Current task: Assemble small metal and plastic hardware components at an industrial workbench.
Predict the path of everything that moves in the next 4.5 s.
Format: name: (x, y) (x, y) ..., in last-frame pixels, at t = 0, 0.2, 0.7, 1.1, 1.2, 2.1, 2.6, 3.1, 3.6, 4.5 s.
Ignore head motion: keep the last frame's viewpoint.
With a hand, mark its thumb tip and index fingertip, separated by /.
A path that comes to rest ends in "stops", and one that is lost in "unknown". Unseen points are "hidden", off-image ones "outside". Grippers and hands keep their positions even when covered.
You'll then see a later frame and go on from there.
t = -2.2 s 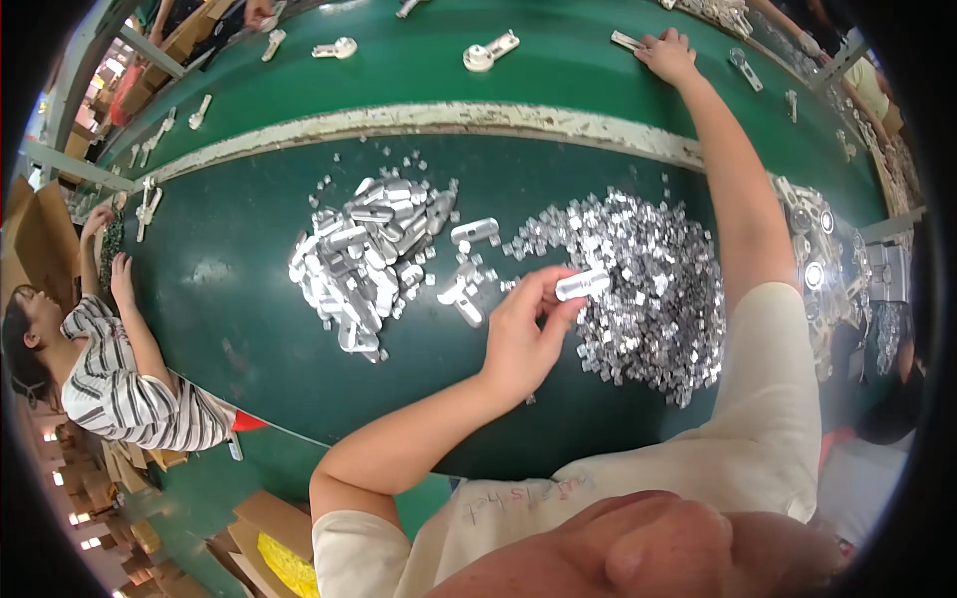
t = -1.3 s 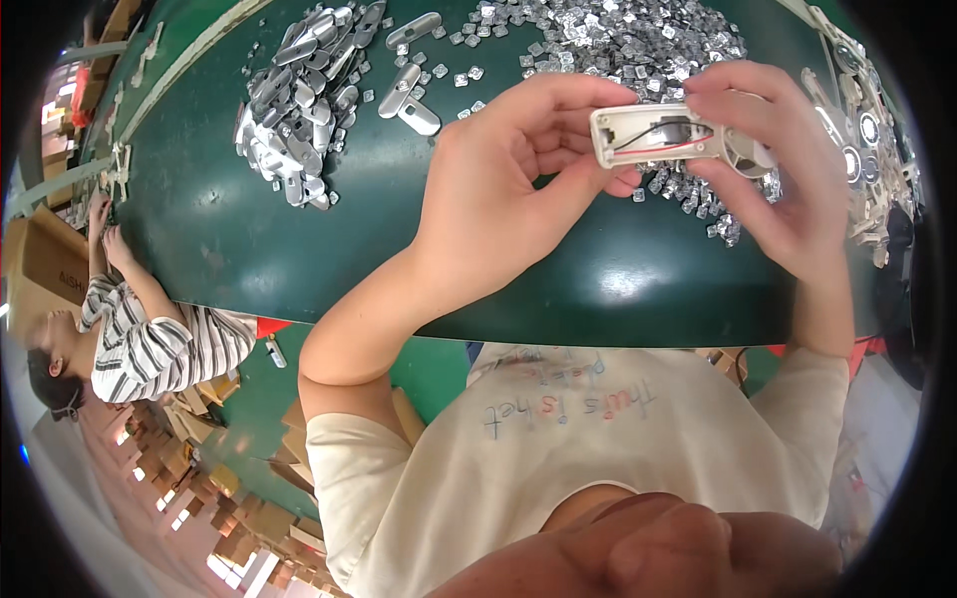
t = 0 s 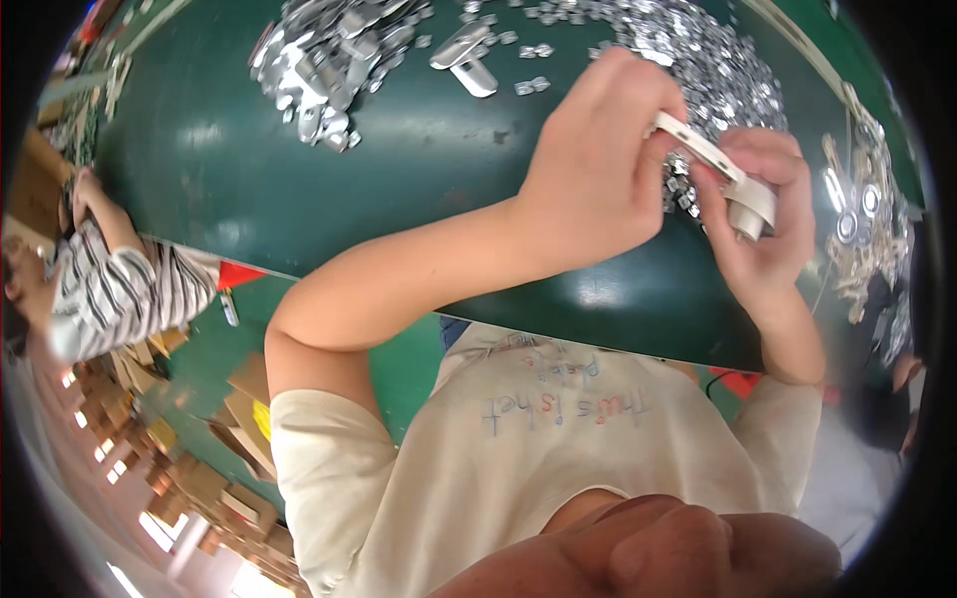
white plastic fan housing: (719, 166) (678, 22) hidden hidden hidden hidden hidden hidden hidden hidden
oblong silver cover plate: (659, 31) (648, 13) hidden hidden hidden hidden hidden hidden hidden hidden
oblong silver cover plate: (473, 75) (473, 75) hidden hidden hidden (680, 121) (679, 131) (648, 89) (652, 77) (646, 69)
small square silver button: hidden hidden hidden (694, 98) (698, 102) (728, 139) (697, 142) (656, 93) (658, 80) (655, 72)
left hand: (654, 119)/(667, 111) (652, 65)/(623, 41) (510, 61)/(506, 51) (644, 81)/(653, 78) (658, 92)/(666, 85) (665, 139)/(676, 98) (666, 142)/(694, 116) (643, 112)/(648, 78) (644, 102)/(637, 73) (634, 96)/(633, 59)
right hand: (697, 165)/(733, 153) (681, 42)/(677, 21) (664, 142)/(659, 105) (707, 109)/(697, 87) (711, 120)/(694, 87) (735, 154)/(727, 121) (733, 182)/(724, 159) (721, 70)/(738, 13) unknown

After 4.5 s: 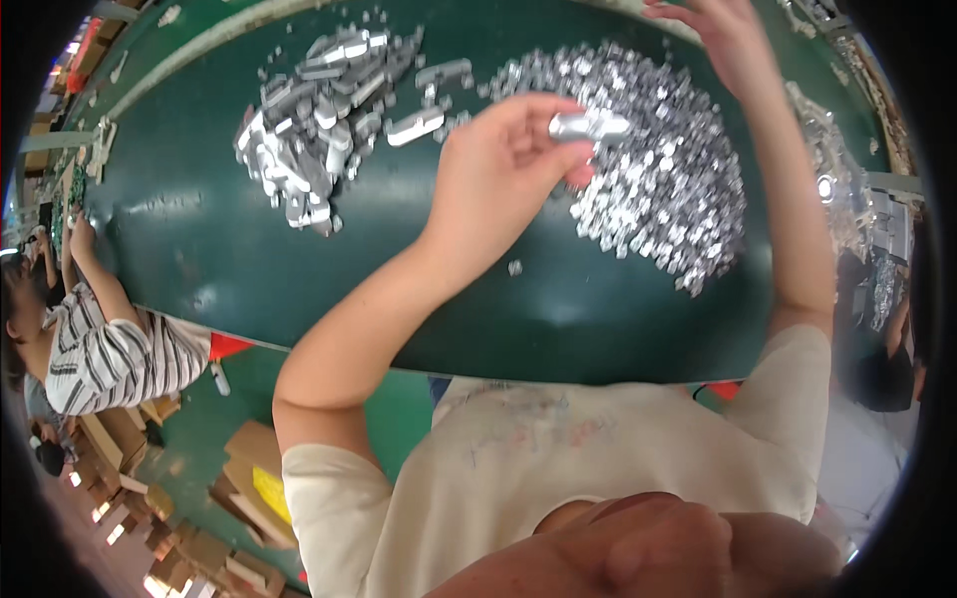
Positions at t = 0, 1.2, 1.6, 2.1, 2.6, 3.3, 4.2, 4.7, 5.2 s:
oblong silver cover plate: (591, 127) (634, 190) hidden hidden hidden hidden hidden hidden hidden
oblong silver cover plate: (444, 73) hidden hidden (470, 72) (522, 97) (613, 155) (599, 177) (595, 159) (585, 157)
small square silver button: (514, 268) (514, 268) (514, 268) (514, 268) (571, 231) (664, 172) (620, 178) (601, 160) (591, 158)
left hand: (583, 152)/(580, 118) (620, 195)/(620, 160) (609, 181)/(611, 170) (466, 64)/(463, 46) (506, 52)/(503, 30) (601, 170)/(596, 126) (601, 196)/(597, 149) (586, 172)/(579, 140) (576, 174)/(571, 145)
right hand: outside (665, 212)/(666, 166) (647, 206)/(673, 179) outside (567, 301)/(531, 274) (669, 186)/(651, 145) (664, 215)/(644, 193) (656, 72)/(660, 46) outside

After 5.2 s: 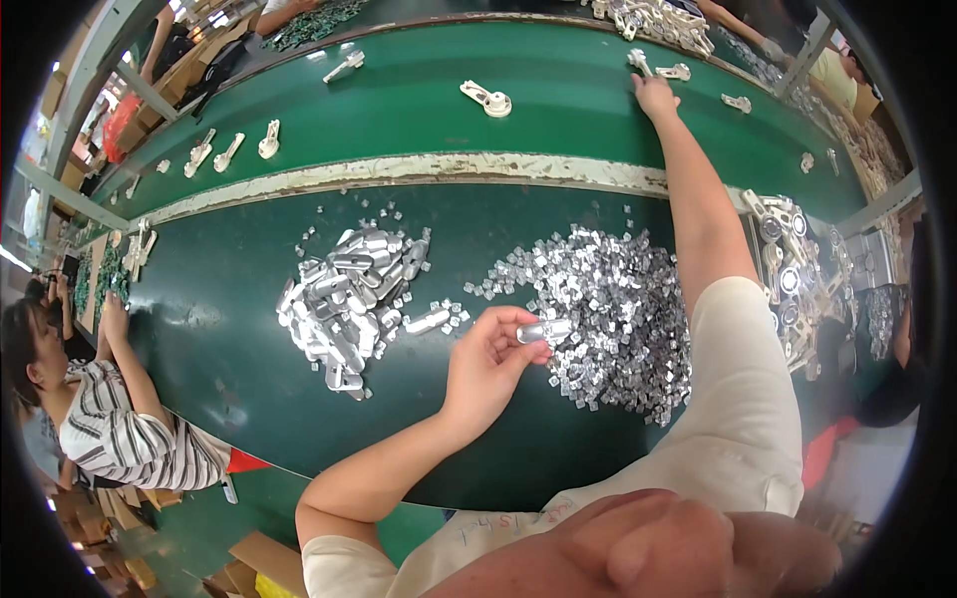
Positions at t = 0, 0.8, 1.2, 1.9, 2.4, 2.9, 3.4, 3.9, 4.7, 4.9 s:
white plastic fan housing: hidden (623, 105) (658, 238) (616, 376) (601, 369) (588, 397) hidden hidden hidden hidden
oblong silver cover plate: (544, 330) (534, 321) (519, 346) (590, 379) (578, 382) (567, 385) hidden hidden hidden hidden
oblong silver cover plate: (428, 320) (428, 320) (428, 320) (428, 320) (428, 320) (428, 320) (431, 311) (425, 330) (517, 351) (522, 362)
small square silver button: (549, 330) (534, 318) (518, 340) hidden hidden hidden hidden hidden hidden hidden
small square silver button: (503, 382) (503, 382) (503, 382) (503, 382) (503, 382) (503, 382) (503, 382) (518, 373) (548, 354) (559, 364)
left hand: (539, 345)/(533, 322) (529, 332)/(519, 306) (514, 363)/(500, 327) (570, 405)/(561, 358) (562, 380)/(554, 351) (520, 380)/(534, 371) (421, 318)/(415, 304) (431, 338)/(432, 330) (505, 371)/(509, 331) (519, 377)/(510, 340)
right hand: (627, 75)/(640, 76) (621, 82)/(616, 87) (638, 249)/(630, 223) (625, 396)/(622, 354) (594, 383)/(597, 346) (583, 387)/(594, 371) (609, 143)/(604, 144) (512, 388)/(496, 378) (562, 360)/(550, 320) (573, 371)/(567, 327)

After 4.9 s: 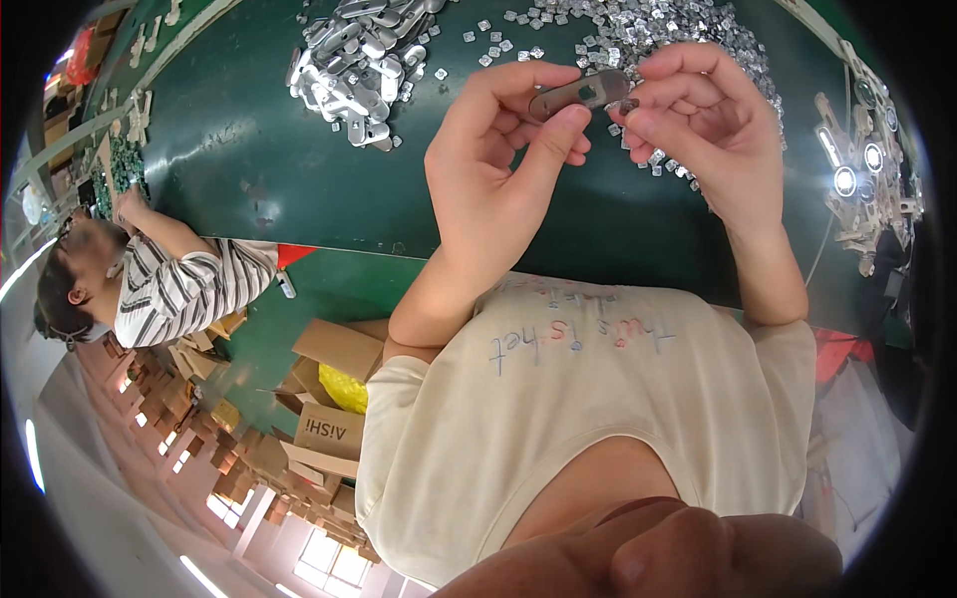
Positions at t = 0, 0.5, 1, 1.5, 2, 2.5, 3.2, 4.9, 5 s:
white plastic fan housing: hidden hidden hidden hidden hidden hidden hidden (668, 118) (665, 139)
white fan housing with silver trim: hidden hidden hidden (836, 143) (829, 204) outside hidden hidden hidden
oblong silver cover plate: (580, 96) (586, 115) (572, 120) (626, 122) (578, 125) (577, 127) (559, 118) hidden hidden
small square silver button: (628, 106) (611, 115) (585, 118) (643, 122) (595, 125) (592, 129) (571, 119) hidden hidden
left hand: (575, 113)/(565, 66) (586, 130)/(584, 83) (574, 137)/(562, 89) (630, 146)/(619, 103) (584, 148)/(570, 105) (577, 148)/(566, 109) (558, 138)/(552, 102) (621, 117)/(610, 96) (608, 115)/(608, 109)
right hand: (645, 122)/(640, 67) (648, 125)/(632, 99) (745, 73)/(758, 36) (833, 169)/(852, 172) (833, 266)/(831, 181) outside unknown

